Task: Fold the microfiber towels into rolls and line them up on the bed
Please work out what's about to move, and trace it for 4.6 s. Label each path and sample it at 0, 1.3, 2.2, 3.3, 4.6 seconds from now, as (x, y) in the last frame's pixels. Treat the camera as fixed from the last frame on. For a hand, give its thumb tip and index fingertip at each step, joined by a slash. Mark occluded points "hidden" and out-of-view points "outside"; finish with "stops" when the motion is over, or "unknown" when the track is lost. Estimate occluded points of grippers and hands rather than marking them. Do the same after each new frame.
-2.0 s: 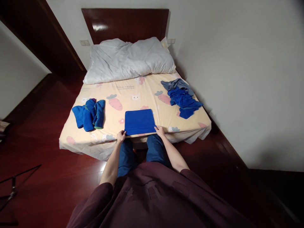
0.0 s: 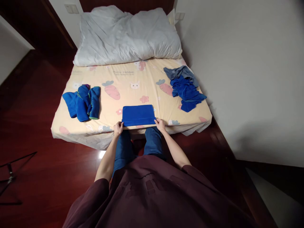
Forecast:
blue microfiber towel: (139, 116) (139, 118) (139, 118) (140, 120) (121, 106)
left hand: (123, 122)/(123, 123) (123, 122)/(123, 122) (126, 125)/(128, 118) (125, 119)/(123, 116) (111, 99)/(110, 100)
right hand: (154, 119)/(154, 121) (154, 120)/(155, 122) (153, 123)/(150, 117) (153, 117)/(153, 113) (120, 117)/(120, 113)

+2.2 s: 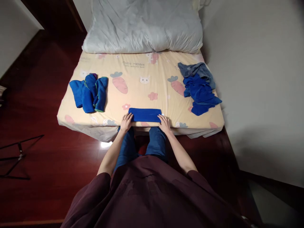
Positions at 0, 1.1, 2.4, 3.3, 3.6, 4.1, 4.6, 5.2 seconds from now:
blue microfiber towel: (145, 115) (145, 117) (127, 100) (104, 90) stops
blue microfiber towel: (201, 92) (201, 92) (201, 92) (201, 92) (201, 92) (199, 94) (158, 123) (141, 145)
left hand: (131, 121)/(134, 114) (130, 115)/(129, 111) (119, 93)/(118, 93) (125, 120)/(127, 113) (135, 146)/(139, 148) (136, 138)/(138, 139) (146, 138)/(152, 135) (109, 140)/(116, 136)
right hand: (160, 122)/(157, 116) (160, 116)/(161, 112) (126, 112)/(126, 108) (129, 116)/(134, 109) (180, 112)/(183, 108) (190, 103)/(187, 101) (146, 141)/(143, 139) (165, 154)/(166, 153)

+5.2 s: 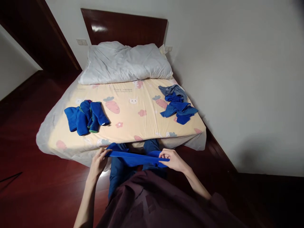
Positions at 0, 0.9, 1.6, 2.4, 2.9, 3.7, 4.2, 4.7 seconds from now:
blue microfiber towel: (137, 158) (138, 144) (138, 118) (141, 131) (141, 131) (139, 124) stops
left hand: (105, 155)/(112, 151) (85, 139)/(86, 139) (107, 132)/(111, 129) (109, 120)/(108, 116) (116, 115)/(116, 114) (123, 117)/(120, 113) (117, 131)/(113, 126) (129, 119)/(130, 117)
right hand: (159, 160)/(160, 160) (183, 126)/(182, 126) (181, 125)/(179, 123) (175, 112)/(174, 108) (166, 114)/(165, 113) (154, 115)/(153, 111) (164, 122)/(164, 118) (151, 134)/(151, 135)

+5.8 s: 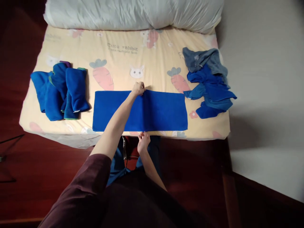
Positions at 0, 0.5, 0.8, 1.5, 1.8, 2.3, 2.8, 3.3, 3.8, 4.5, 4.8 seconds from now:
blue microfiber towel: (142, 111) (144, 112) (135, 96) (122, 154) (125, 111) (128, 97) (130, 108) (130, 113) stops
left hand: (146, 91)/(145, 89) (124, 59)/(121, 58) (17, 7)/outside outside/(8, 127) (55, 66)/(50, 64) (98, 117)/(99, 115) (108, 129)/(108, 127) (107, 131)/(106, 127) (113, 88)/(112, 86) (125, 117)/(126, 108) (114, 137)/(115, 127)
right hand: (144, 132)/(144, 134) (186, 124)/(185, 118) (240, 81)/(228, 71) (224, 173)/(219, 135) (171, 71)/(180, 68) (153, 115)/(154, 115) (147, 126)/(151, 127) (147, 130)/(150, 128) unknown

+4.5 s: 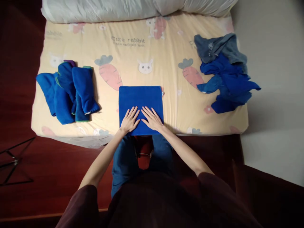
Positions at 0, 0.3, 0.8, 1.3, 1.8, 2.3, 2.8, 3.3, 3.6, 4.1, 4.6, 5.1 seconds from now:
blue microfiber towel: (141, 110) (141, 110) (141, 110) (140, 107) (141, 107) (140, 106) (141, 112) (141, 112) (140, 112) (141, 119) stops
left hand: (137, 117)/(137, 106) (127, 138)/(127, 127) (121, 135)/(126, 130) (121, 127)/(121, 125) (122, 125)/(121, 120) (124, 129)/(129, 120) (121, 131)/(122, 126) (121, 126)/(120, 123) (126, 134)/(128, 125) (123, 138)/(128, 131) (121, 128)/(120, 124) (126, 135)/(130, 125)
right hand: (146, 114)/(145, 104) (164, 128)/(164, 119) (162, 133)/(157, 129) (162, 125)/(161, 123) (162, 120)/(162, 118) (161, 126)/(155, 119) (164, 126)/(163, 124) (163, 123)/(163, 122) (162, 130)/(159, 121) (165, 133)/(158, 128) (163, 124)/(162, 122) (162, 130)/(156, 122)

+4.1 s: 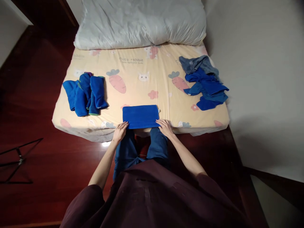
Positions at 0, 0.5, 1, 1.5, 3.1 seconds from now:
blue microfiber towel: (141, 117) (141, 116) (140, 116) (141, 118) (127, 101)
left hand: (125, 128)/(130, 123) (124, 120)/(123, 117) (128, 126)/(131, 118) (124, 119)/(123, 115) (125, 98)/(123, 98)
right hand: (160, 126)/(155, 121) (158, 117)/(158, 116) (157, 122)/(152, 115) (157, 116)/(156, 114) (133, 114)/(132, 107)

